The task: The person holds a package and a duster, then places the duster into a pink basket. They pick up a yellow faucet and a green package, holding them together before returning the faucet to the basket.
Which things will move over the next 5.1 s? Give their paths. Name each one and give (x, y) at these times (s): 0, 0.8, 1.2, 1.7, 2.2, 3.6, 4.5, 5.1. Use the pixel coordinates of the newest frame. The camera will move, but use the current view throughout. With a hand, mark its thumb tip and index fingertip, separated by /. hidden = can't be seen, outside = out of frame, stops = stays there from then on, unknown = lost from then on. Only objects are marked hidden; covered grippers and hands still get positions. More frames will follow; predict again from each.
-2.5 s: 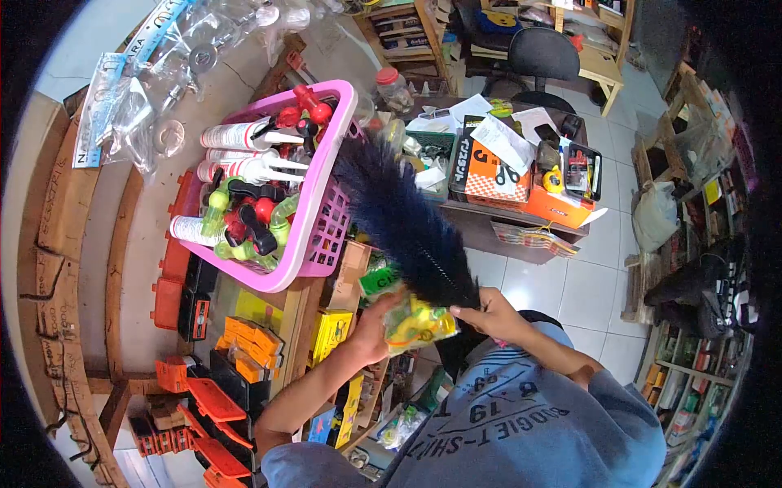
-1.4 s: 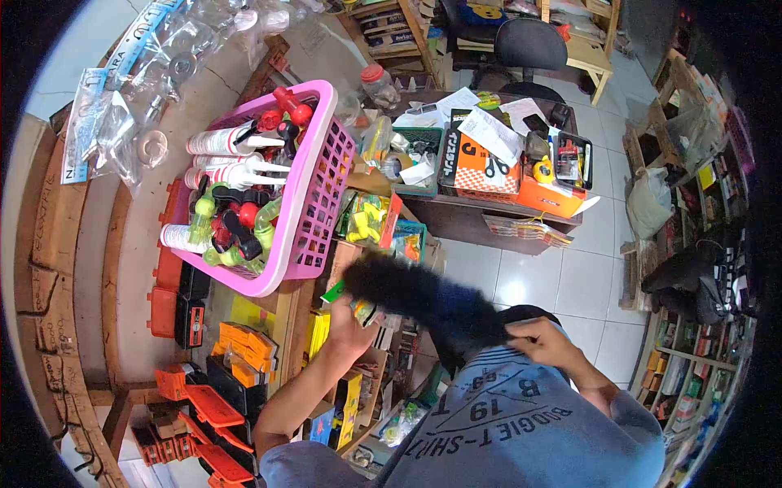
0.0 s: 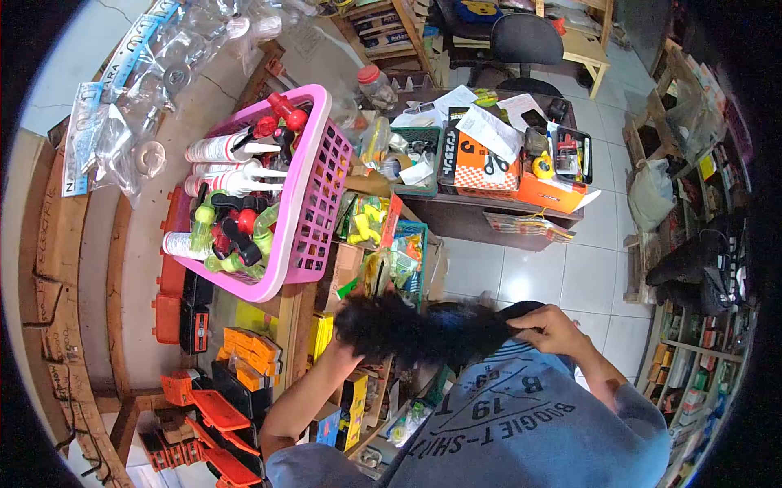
dark blue feather duster: (424, 332) (409, 210) (367, 205) (393, 232) (435, 329) (461, 268) (455, 269) (450, 305)
green and yellow plastic package: (349, 293) (427, 326) (428, 314) (378, 308) (373, 274) (383, 294) (405, 318) (411, 345)
left hand: (382, 290)/(386, 285) (424, 336)/(428, 313) (424, 346)/(415, 294) (363, 297)/(385, 280) (343, 283)/(379, 269) (360, 291)/(390, 282) (408, 337)/(418, 311) (413, 342)/(414, 326)
right hand: (520, 336)/(512, 321) (465, 320)/(464, 318) (441, 321)/(437, 304) (486, 306)/(473, 304) (528, 348)/(521, 340) (535, 327)/(536, 329) (538, 321)/(543, 324) (538, 318)/(551, 321)

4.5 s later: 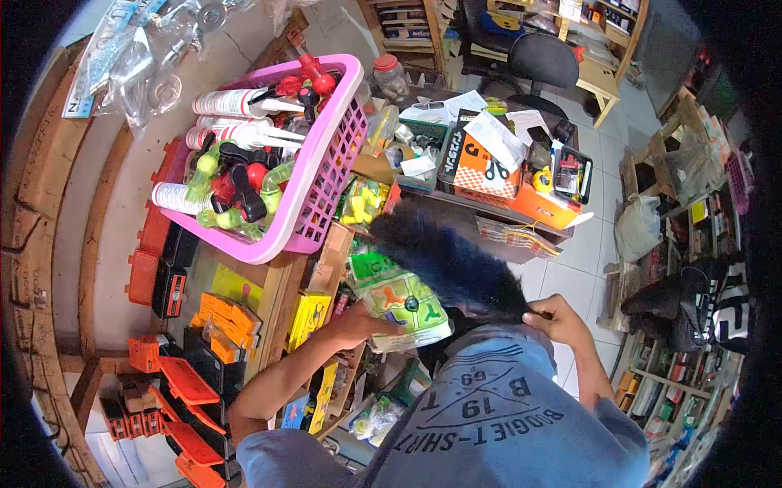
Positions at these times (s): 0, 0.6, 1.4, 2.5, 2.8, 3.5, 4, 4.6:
dark blue feather duster: (451, 262) (442, 297) (452, 270) (435, 306) (426, 301) (441, 291) (429, 304) (436, 288)
green and yellow plastic package: (398, 304) (400, 332) (393, 300) (392, 335) (398, 343) (397, 330) (378, 315) (360, 275)
left hand: (400, 322)/(410, 298) (404, 329)/(403, 314) (365, 295)/(391, 285) (373, 321)/(388, 302) (369, 331)/(385, 316) (371, 314)/(383, 307) (369, 288)/(394, 278) (341, 255)/(375, 249)
right hand: (527, 323)/(531, 327) (529, 320)/(540, 325) (531, 315)/(544, 323) (529, 321)/(541, 325) (523, 315)/(536, 316) (523, 317)/(541, 323) (511, 335)/(520, 343) (507, 345)/(516, 350)

